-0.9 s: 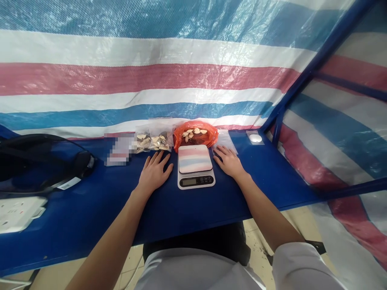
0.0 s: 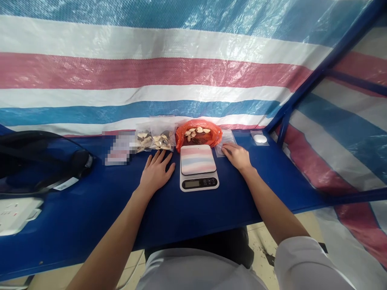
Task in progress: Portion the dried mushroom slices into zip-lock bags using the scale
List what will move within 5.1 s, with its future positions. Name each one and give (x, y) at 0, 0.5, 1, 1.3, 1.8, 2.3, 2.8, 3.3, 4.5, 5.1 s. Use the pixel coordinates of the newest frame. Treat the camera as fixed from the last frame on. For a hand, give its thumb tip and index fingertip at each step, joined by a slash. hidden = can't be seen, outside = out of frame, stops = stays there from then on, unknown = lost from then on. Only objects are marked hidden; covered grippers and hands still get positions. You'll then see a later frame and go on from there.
clear zip-lock bag: (226, 142) (225, 142) (225, 145) (205, 144) (197, 147) (184, 146) (182, 154) (184, 153) (187, 151) (193, 145)
left hand: (173, 163)/(171, 153) (172, 162)/(171, 154) (175, 152)/(178, 151) (186, 139)/(189, 140) (187, 140)/(189, 141) (183, 134)/(183, 133) (183, 132)/(182, 134) (186, 129)/(184, 144) (188, 137)/(185, 137) (202, 153)/(187, 123)
right hand: (223, 148)/(221, 147) (228, 146)/(225, 145) (230, 146)/(227, 145) (211, 139)/(207, 139) (206, 133)/(202, 133) (199, 123)/(194, 128) (190, 132)/(190, 135) (191, 133)/(189, 134) (196, 138)/(197, 140) (195, 137)/(198, 141)

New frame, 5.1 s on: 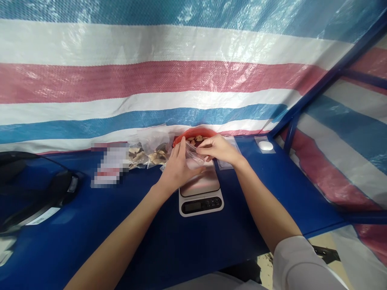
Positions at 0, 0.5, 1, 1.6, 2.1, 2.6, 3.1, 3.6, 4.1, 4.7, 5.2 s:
clear zip-lock bag: (193, 160) (191, 159) (188, 163) (183, 157) (177, 158) (175, 157) (175, 158) (187, 157) (183, 161) (173, 158) (174, 159)
left hand: (204, 169)/(186, 135) (197, 162)/(192, 142) (197, 164)/(191, 143) (192, 158)/(186, 144) (186, 156)/(180, 142) (184, 155)/(179, 142) (185, 155)/(180, 141) (200, 156)/(195, 140) (195, 157)/(190, 143) (186, 152)/(180, 139) (185, 152)/(179, 139)
right hand: (196, 152)/(199, 157) (199, 145)/(199, 147) (186, 159)/(188, 162) (192, 144)/(189, 143) (188, 144)/(186, 143) unknown

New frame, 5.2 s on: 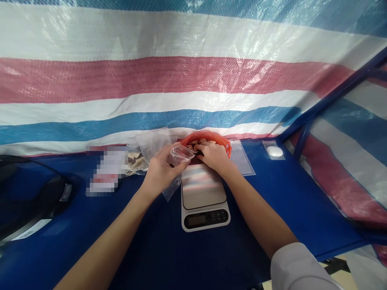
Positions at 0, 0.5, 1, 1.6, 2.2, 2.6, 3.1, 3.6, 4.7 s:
clear zip-lock bag: (177, 167) (177, 167) (182, 170) (178, 172) (172, 169) (173, 169) (174, 170) (173, 170) (179, 178)
left hand: (190, 160)/(183, 144) (189, 161)/(183, 144) (194, 166)/(192, 148) (192, 164)/(188, 147) (186, 160)/(179, 144) (187, 159)/(180, 144) (187, 159)/(183, 144) (187, 160)/(182, 145) (194, 167)/(195, 152)
right hand: (198, 154)/(195, 150) (199, 153)/(193, 155) (196, 152)/(191, 151) (192, 155)/(186, 154) (188, 154)/(188, 148) (196, 152)/(194, 152) (198, 150)/(195, 149) (196, 148)/(191, 148) (190, 161)/(183, 166)

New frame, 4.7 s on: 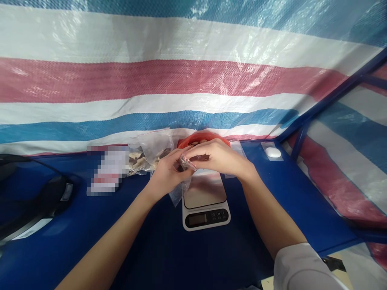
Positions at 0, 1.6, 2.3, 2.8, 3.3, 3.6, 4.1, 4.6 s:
clear zip-lock bag: (181, 177) (177, 170) (180, 178) (182, 176) (185, 176) (189, 175) (200, 181) (207, 180)
left hand: (196, 167)/(196, 152) (189, 162)/(186, 145) (196, 167)/(196, 150) (196, 167)/(194, 146) (198, 168)/(192, 142) (185, 151)/(191, 145) (204, 161)/(204, 158) (215, 186)/(211, 160)
right hand: (192, 161)/(185, 166) (196, 149)/(193, 148) (191, 161)/(186, 166) unknown

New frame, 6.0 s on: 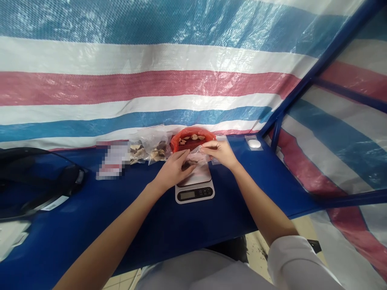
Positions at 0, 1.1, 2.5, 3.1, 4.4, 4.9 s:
clear zip-lock bag: (196, 160) (194, 163) (194, 163) (194, 163) (194, 168) (188, 162)
left hand: (195, 167)/(193, 151) (171, 180)/(174, 170) (169, 181)/(166, 168) (168, 181)/(168, 169) (190, 175)/(190, 159) (198, 167)/(190, 143)
right hand: (199, 150)/(199, 149) (222, 163)/(219, 160) (217, 172)/(214, 163) (217, 172)/(213, 163) (203, 163)/(201, 158) (187, 159)/(184, 157)

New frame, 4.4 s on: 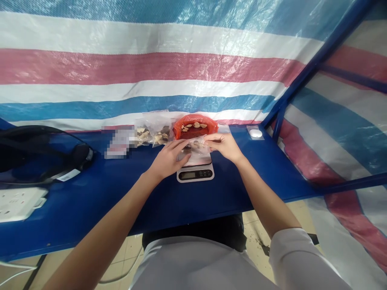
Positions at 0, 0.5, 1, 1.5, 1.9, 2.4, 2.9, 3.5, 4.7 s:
clear zip-lock bag: (195, 150) (188, 143) (180, 140) (174, 140) (173, 139) (173, 139) (179, 137) (182, 139) (195, 149)
dried mushroom slice: hidden hidden hidden hidden hidden (187, 129) (192, 122) (182, 130) hidden
left hand: (190, 155)/(191, 141) (198, 148)/(191, 125) (184, 141)/(181, 130) (179, 140)/(175, 131) (179, 137)/(176, 132) (179, 137)/(177, 132) (186, 136)/(183, 126) (190, 140)/(187, 124) (188, 153)/(188, 142)
right hand: (203, 143)/(202, 140) (188, 138)/(185, 137) (196, 127)/(193, 123) unknown

